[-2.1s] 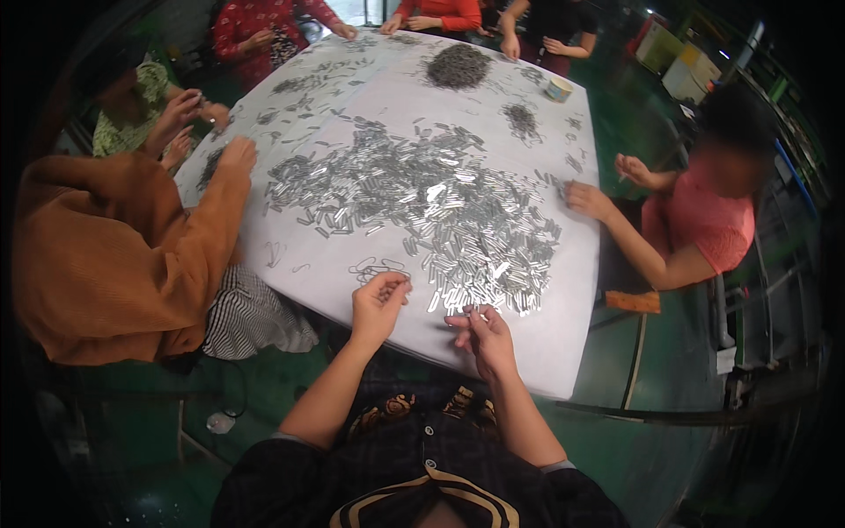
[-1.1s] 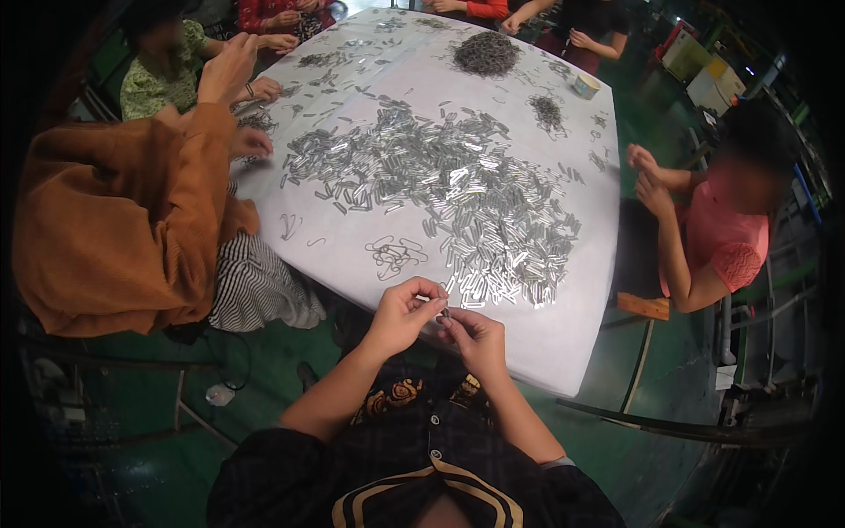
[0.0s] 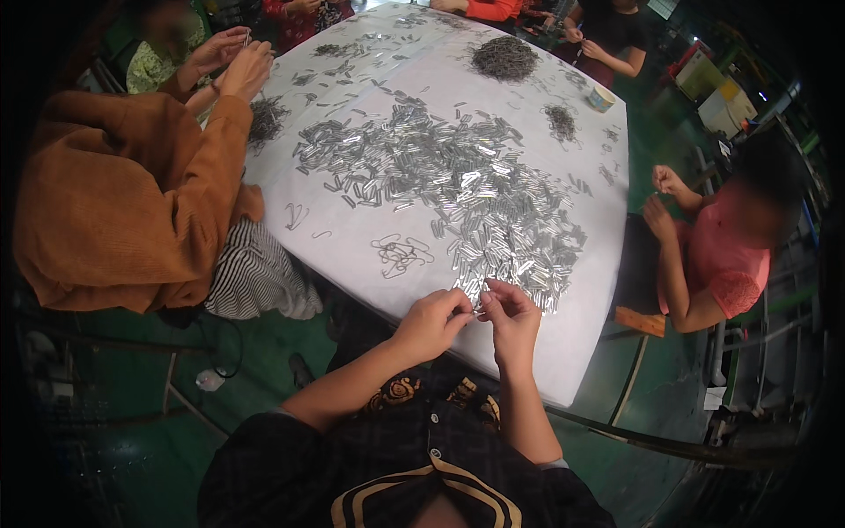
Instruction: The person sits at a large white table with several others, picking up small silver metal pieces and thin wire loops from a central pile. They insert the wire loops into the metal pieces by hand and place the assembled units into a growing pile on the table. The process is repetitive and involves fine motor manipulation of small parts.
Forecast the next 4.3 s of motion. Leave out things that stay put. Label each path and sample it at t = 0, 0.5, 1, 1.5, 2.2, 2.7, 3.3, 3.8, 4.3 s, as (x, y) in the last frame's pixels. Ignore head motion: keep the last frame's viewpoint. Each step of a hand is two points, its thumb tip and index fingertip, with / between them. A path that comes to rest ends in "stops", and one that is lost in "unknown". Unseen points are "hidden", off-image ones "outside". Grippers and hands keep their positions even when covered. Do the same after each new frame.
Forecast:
chain of metal pieces and wire hooks: (471, 314) (491, 306) (483, 314) (468, 316) (473, 313) (455, 306) (472, 307) (495, 299) (454, 355)
flat silver metal piece: (481, 302) (496, 291) (495, 294) (476, 306) hidden hidden hidden hidden hidden
flat silver metal piece: hidden hidden hidden hidden hidden (518, 284) (489, 294) (498, 291) hidden
left hand: (468, 318)/(463, 310) (412, 244)/(414, 243) (424, 240)/(424, 236) (470, 297)/(469, 293) (468, 296)/(466, 294) (455, 292)/(454, 288) (471, 306)/(467, 301) (407, 248)/(409, 247) (386, 230)/(384, 230)
right hand: (483, 294)/(486, 280) (494, 294)/(497, 283) (492, 307)/(498, 289) (479, 310)/(497, 285) (476, 316)/(492, 291) (521, 284)/(523, 279) (496, 285)/(491, 284) (495, 297)/(494, 295) (459, 361)/(457, 352)

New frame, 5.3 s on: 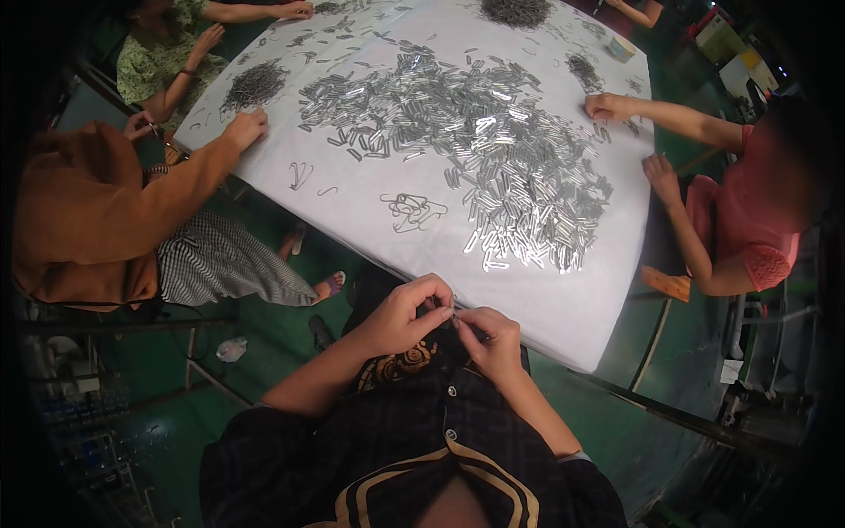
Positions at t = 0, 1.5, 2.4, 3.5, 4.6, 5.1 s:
chain of metal pieces and wire hooks: (453, 318) (462, 304) (456, 315) (453, 316) (469, 308) (465, 305)
flat silver metal piece: hidden (466, 290) (456, 311) hidden hidden hidden
flat silver metal piece: hidden hidden hidden hidden (483, 279) (472, 293)
left hand: (448, 312)/(446, 307) (450, 315)/(445, 306) (404, 238)/(406, 233) (447, 304)/(452, 300) (457, 311)/(458, 306) (454, 312)/(453, 305)
right hand: (458, 323)/(457, 315) (467, 299)/(467, 296) (461, 320)/(461, 314) (458, 319)/(459, 313) (486, 284)/(483, 281) (473, 301)/(473, 298)

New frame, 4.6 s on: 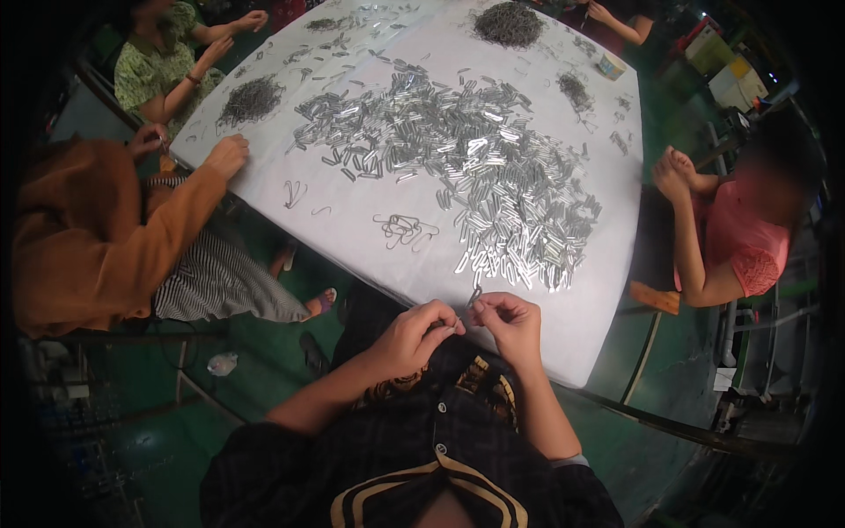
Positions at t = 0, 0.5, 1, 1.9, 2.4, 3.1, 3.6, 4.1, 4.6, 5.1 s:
chain of metal pieces and wire hooks: (461, 327) (456, 324) (460, 329) (450, 340) (450, 337) (451, 339) (450, 340) (445, 338) (453, 332) (456, 322)
thin wire hook: hidden hidden hidden hidden (436, 292) (449, 327) (451, 332) (450, 333) (457, 327) hidden
flat silver metal piece: (474, 298) (463, 312) (466, 313) (449, 333) (449, 330) hidden hidden hidden hidden hidden
flat silver metal piece: hidden hidden hidden hidden hidden hidden hidden (493, 269) (470, 300) (460, 309)
left hand: (449, 330)/(450, 325) (446, 331)/(445, 324) (448, 331)/(445, 323) (419, 243)/(418, 243) (434, 291)/(433, 288) (445, 330)/(447, 326) (441, 333)/(446, 327) (445, 344)/(447, 336) (447, 336)/(444, 328) (447, 331)/(441, 322)
right hand: (477, 304)/(473, 301) (464, 320)/(464, 317) (466, 324)/(464, 322) (455, 346)/(453, 339) (455, 346)/(455, 337) (455, 341)/(455, 333) (461, 339)/(461, 332) (494, 268)/(500, 264) (471, 298)/(471, 293) (463, 312)/(462, 309)

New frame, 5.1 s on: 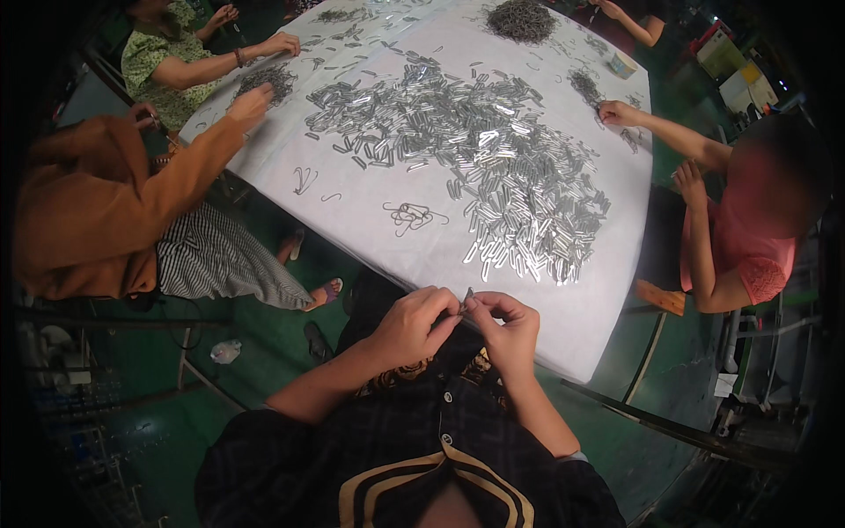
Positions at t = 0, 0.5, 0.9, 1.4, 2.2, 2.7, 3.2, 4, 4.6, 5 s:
chain of metal pieces and wire hooks: (463, 312) (469, 312) (471, 314) (464, 310) (458, 315) (465, 319) (471, 313) (466, 319) (456, 323) (453, 326)
thin wire hook: hidden hidden hidden (463, 294) (464, 306) (469, 313) hidden hidden hidden hidden
flat silver metal piece: hidden hidden hidden hidden (534, 273) (502, 283) (479, 295) (466, 312) (455, 319) (453, 321)
left hand: (454, 320)/(449, 311) (409, 243)/(409, 240) (402, 216)/(402, 216) (455, 298)/(455, 295) (457, 311)/(459, 308) (459, 317)/(462, 314) (459, 317)/(459, 311) (412, 210)/(413, 208) (410, 200)/(408, 201) (402, 192)/(402, 193)
right hand: (470, 302)/(470, 298) (474, 308)/(476, 305) (476, 311)/(478, 309) (471, 313)/(473, 309) (529, 281)/(534, 275) (501, 287)/(503, 286) (480, 300)/(477, 301) (469, 321)/(472, 318) (460, 332)/(463, 326) (455, 333)/(460, 330)

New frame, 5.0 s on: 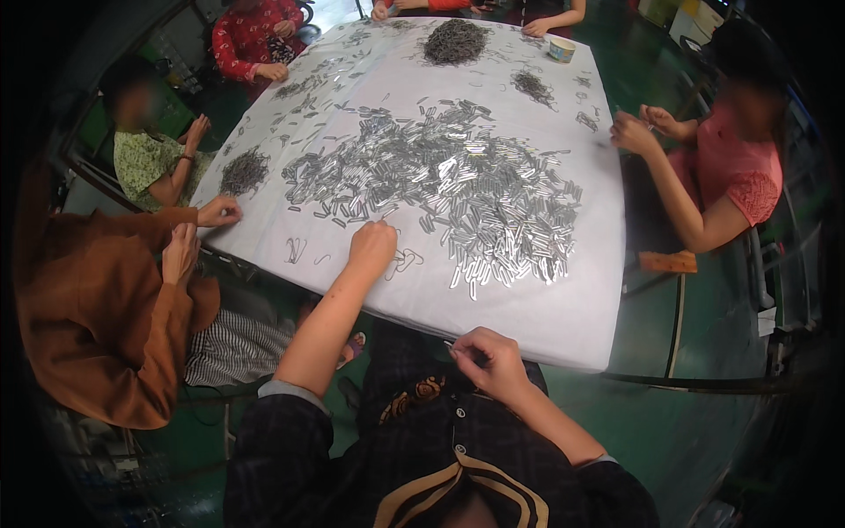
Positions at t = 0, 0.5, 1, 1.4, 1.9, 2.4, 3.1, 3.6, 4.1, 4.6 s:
chain of metal pieces and wire hooks: (450, 347) (454, 346) (459, 340) (460, 340) (453, 336) stops
thin wire hook: hidden (391, 238) (455, 323) (457, 322) (455, 325) (460, 329) hidden hidden hidden hidden
flat silver metal piece: hidden hidden hidden hidden hidden (530, 284) (466, 317) (464, 329) (461, 328) hidden
left hand: (385, 238)/(386, 240) (386, 240)/(385, 241) (449, 333)/(447, 331) (452, 331)/(449, 331) (453, 336)/(450, 333) (455, 342)/(453, 338) (457, 345)/(452, 335) (374, 266)/(375, 261) (380, 255)/(380, 253) (441, 327)/(440, 322)
right hand: (454, 354)/(457, 349) (458, 353)/(461, 348) (465, 341)/(468, 336) (467, 342)/(469, 337) (545, 281)/(552, 273) (519, 281)/(522, 285) (468, 322)/(471, 321) (464, 335)/(469, 335) (463, 333)/(467, 332) (462, 333)/(464, 330)

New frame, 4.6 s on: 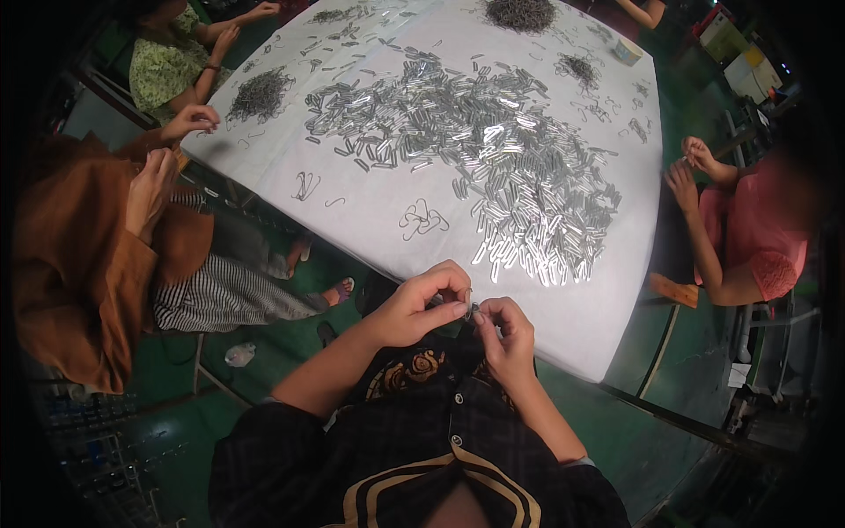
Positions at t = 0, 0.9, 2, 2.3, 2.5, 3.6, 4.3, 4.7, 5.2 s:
chain of metal pieces and wire hooks: (473, 314) (466, 320) (478, 316) (478, 317) (478, 313) (471, 307) (451, 330) (246, 404) hidden
thin wire hook: hidden hidden hidden hidden hidden (466, 288) (450, 326) hidden hidden
flat silver metal piece: hidden (545, 277) (482, 299) (481, 304) (478, 305) (473, 301) hidden hidden hidden
left hand: (462, 309)/(461, 303) (463, 317)/(467, 312) (469, 325)/(467, 316) (463, 320)/(463, 310) (403, 225)/(405, 220) (459, 304)/(456, 299) (444, 329)/(444, 319) (90, 447)/(52, 348) unknown
right hand: (476, 315)/(480, 313) (532, 289)/(539, 278) (486, 306)/(484, 302) (486, 309)/(486, 308) (483, 312)/(484, 310) (479, 308)/(480, 305) (484, 289)/(494, 270) (461, 311)/(474, 255) (479, 298)/(474, 241)

